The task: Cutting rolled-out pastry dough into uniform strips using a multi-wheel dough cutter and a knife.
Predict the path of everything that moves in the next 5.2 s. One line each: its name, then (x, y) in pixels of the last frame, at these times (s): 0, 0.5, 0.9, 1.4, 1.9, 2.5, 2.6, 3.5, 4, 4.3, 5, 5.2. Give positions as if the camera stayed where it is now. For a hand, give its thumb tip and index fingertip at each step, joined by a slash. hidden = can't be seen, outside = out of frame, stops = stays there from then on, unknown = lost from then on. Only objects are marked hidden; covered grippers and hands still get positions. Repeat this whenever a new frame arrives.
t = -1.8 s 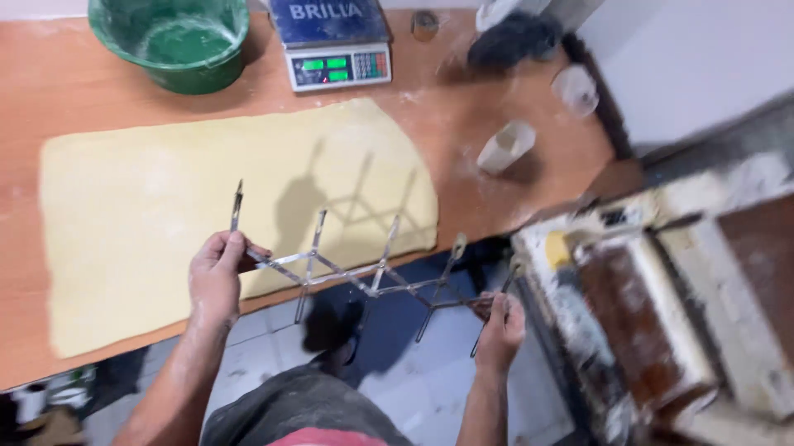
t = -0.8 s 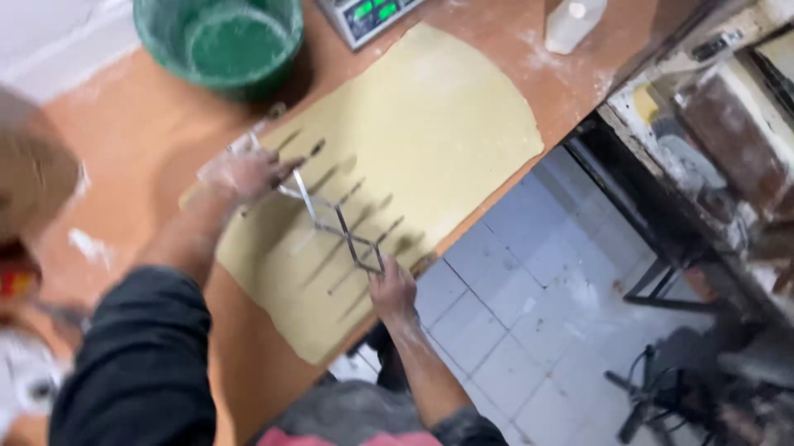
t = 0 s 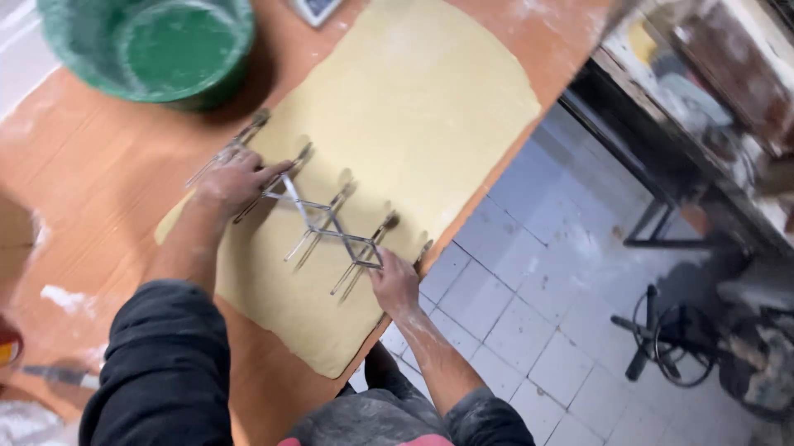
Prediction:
expandable multi-wheel dough cutter: (321, 219) (323, 213) (313, 208) (324, 209) (320, 213) (291, 277) (289, 281) (258, 304) (269, 310) (260, 317) (263, 321) (266, 324)
left hand: (258, 182)/(286, 165) (257, 171)/(289, 157) (252, 171)/(281, 150) (265, 170)/(292, 155) (260, 174)/(283, 157) (227, 248)/(250, 224) (229, 250)/(248, 229) (170, 301)/(219, 247) (213, 303)/(207, 267) (208, 286)/(225, 267) (219, 311)/(222, 270) (229, 313)/(227, 291)
right hand: (370, 267)/(378, 249) (367, 265)/(376, 245) (368, 259)/(376, 236) (374, 262)/(382, 237) (371, 263)/(377, 241) (351, 321)/(356, 300) (351, 326)/(355, 305) (326, 351)/(328, 316) (333, 367)/(325, 329) (330, 367)/(330, 354) (333, 366)/(312, 342) (334, 367)/(315, 344)

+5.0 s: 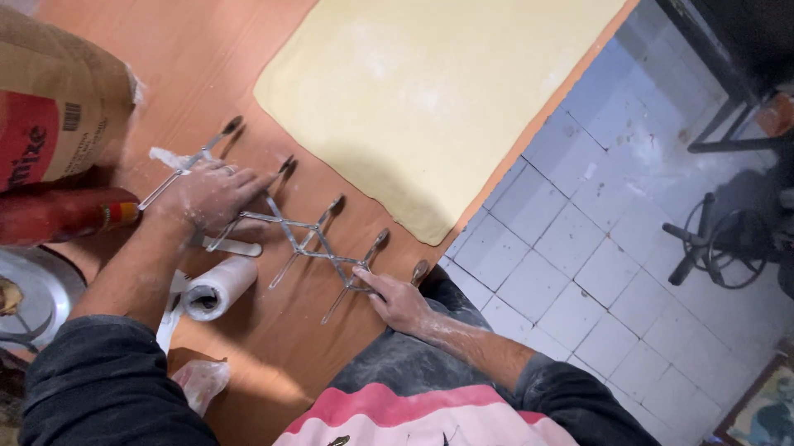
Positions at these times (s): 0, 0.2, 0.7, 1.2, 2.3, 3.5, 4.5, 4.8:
expandable multi-wheel dough cutter: (308, 240) (312, 244) (298, 239) (310, 235) (347, 192) (388, 146) (424, 96) (437, 84)
left hand: (261, 220)/(268, 176) (274, 225)/(273, 201) (239, 197)/(250, 183) (253, 194)/(266, 180) (299, 142)/(306, 133) (344, 90)/(345, 82) (385, 30)/(389, 25) (395, 15)/(401, 13)
right hand: (374, 299)/(356, 271) (376, 301)/(360, 274) (377, 296)/(351, 270) (383, 295)/(361, 269) (408, 260)/(395, 235) (447, 224)/(431, 193) (473, 191)/(460, 154) (488, 180)/(474, 144)

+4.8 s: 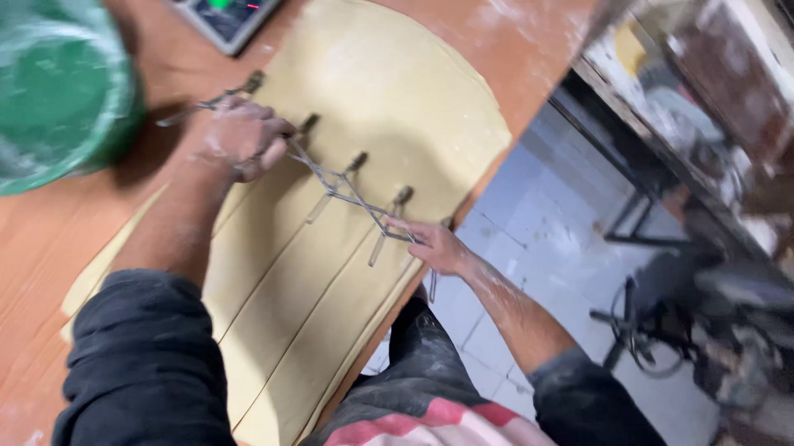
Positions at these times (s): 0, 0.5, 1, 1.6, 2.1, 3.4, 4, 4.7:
expandable multi-wheel dough cutter: (337, 186) (349, 154) (379, 101) outside outside outside outside outside
left hand: (279, 142)/(287, 135) (291, 110)/(293, 103) (318, 65)/(321, 64) outside outside (418, 173)/(405, 167) (479, 151)/(477, 125) (425, 211)/(407, 190)
right hand: (412, 254)/(389, 225) (425, 226)/(403, 197) (441, 185)/(420, 157) (508, 89)/(492, 59) (623, 48)/(644, 30) (442, 20)/outside (507, 128)/(502, 105) (498, 129)/(489, 118)

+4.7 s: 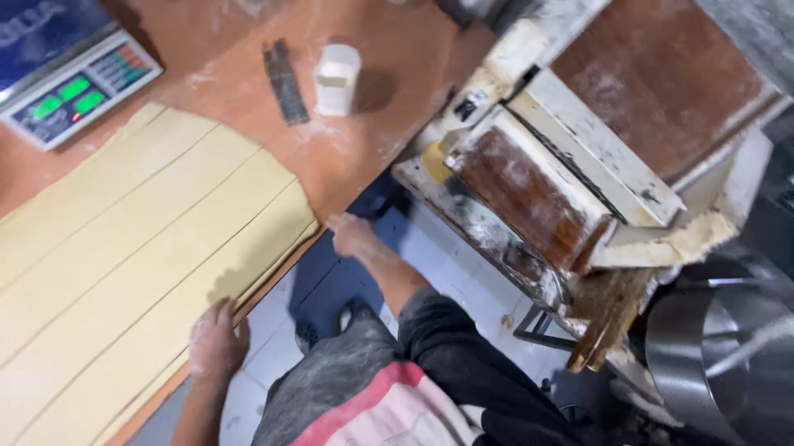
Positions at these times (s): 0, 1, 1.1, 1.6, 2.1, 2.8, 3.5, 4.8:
large steel knife: hidden (499, 285) (499, 285) (510, 273) (522, 186) (522, 186) (522, 186) hidden
smaller steel knife: hidden hidden hidden hidden hidden hidden (647, 305) (267, 236)
left hand: (245, 322)/(231, 301) (439, 283)/(452, 267) (431, 247)/(442, 231) (442, 163)/(448, 124) (439, 172)/(452, 143) (671, 278)/(656, 277) (666, 283)/(659, 274) (161, 438)/(144, 431)
right hand: (337, 235)/(331, 225) (533, 317)/(539, 312) (529, 331)/(536, 328) (502, 322)/(511, 319) (586, 253)/(595, 244) (639, 308)/(655, 307) (629, 322)/(631, 326) (291, 280)/(288, 273)

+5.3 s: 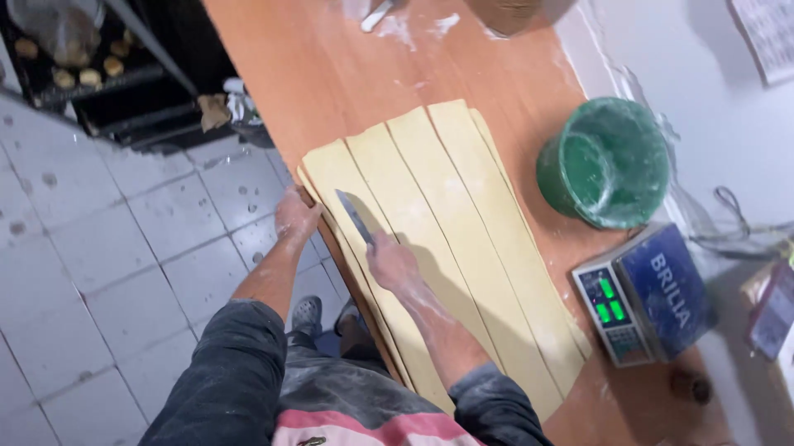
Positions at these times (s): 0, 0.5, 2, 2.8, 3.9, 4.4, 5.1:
smaller steel knife: (361, 225) (360, 234) (450, 371) (505, 193) (466, 263) stops
thin dough edge trimming: (356, 275) (361, 258) (592, 333) (466, 143) (722, 163) (637, 258) (619, 307)
thin dough edge trimming: (527, 229) (527, 229) (527, 229) (527, 229) (568, 236) (587, 275) (611, 308)
left hand: (320, 206)/(303, 193) (316, 220)/(325, 196) (613, 334)/(630, 314) (468, 150)/(470, 135) (683, 185)/(708, 188) (635, 267)/(635, 263) (522, 241)/(525, 228)
right hand: (369, 249)/(375, 245) (371, 257)/(372, 251) (434, 350)/(452, 327) (489, 204)/(502, 208) (528, 241)/(589, 255) (591, 279)/(652, 266) (590, 317)/(619, 317)

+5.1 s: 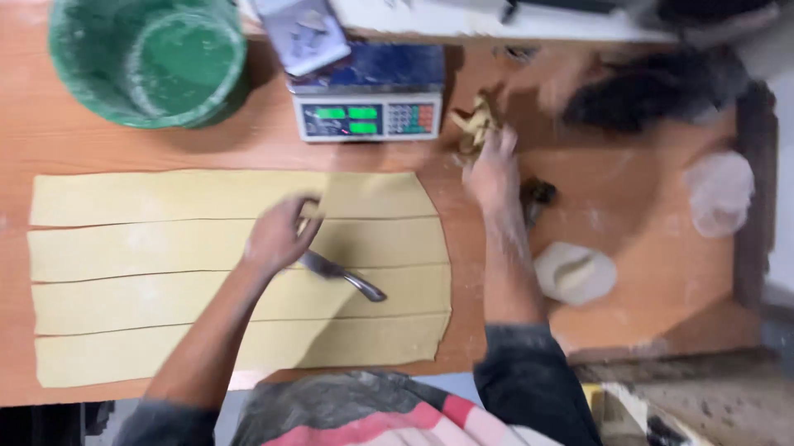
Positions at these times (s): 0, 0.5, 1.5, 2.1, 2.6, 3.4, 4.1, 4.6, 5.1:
smaller steel knife: (340, 274) (319, 266) (129, 303) (310, 289) (436, 301) (454, 299) stops
thin dough edge trimming: (478, 126) (454, 158) stops
thin dough edge trimming: (478, 131) (456, 166) stops
wide dough strip: (267, 346) (267, 346) (267, 346) (267, 346) (267, 346) (232, 334) (255, 339) (252, 351) (327, 347)
left hand: (320, 219)/(313, 202) (164, 336)/(163, 326) (48, 337)/(47, 321) (141, 325)/(119, 294) (248, 330)/(227, 294) (54, 373)/outside (46, 383)/(40, 387) outside (88, 375)/(83, 375)
right hand: (468, 166)/(488, 132) (346, 290)/(352, 275) (143, 295)/(166, 285) (331, 282)/(349, 282) (454, 304)/(470, 301) (416, 334)/(448, 325) (427, 335)/(430, 322) (477, 362)/(483, 347) (213, 377)/(206, 350)

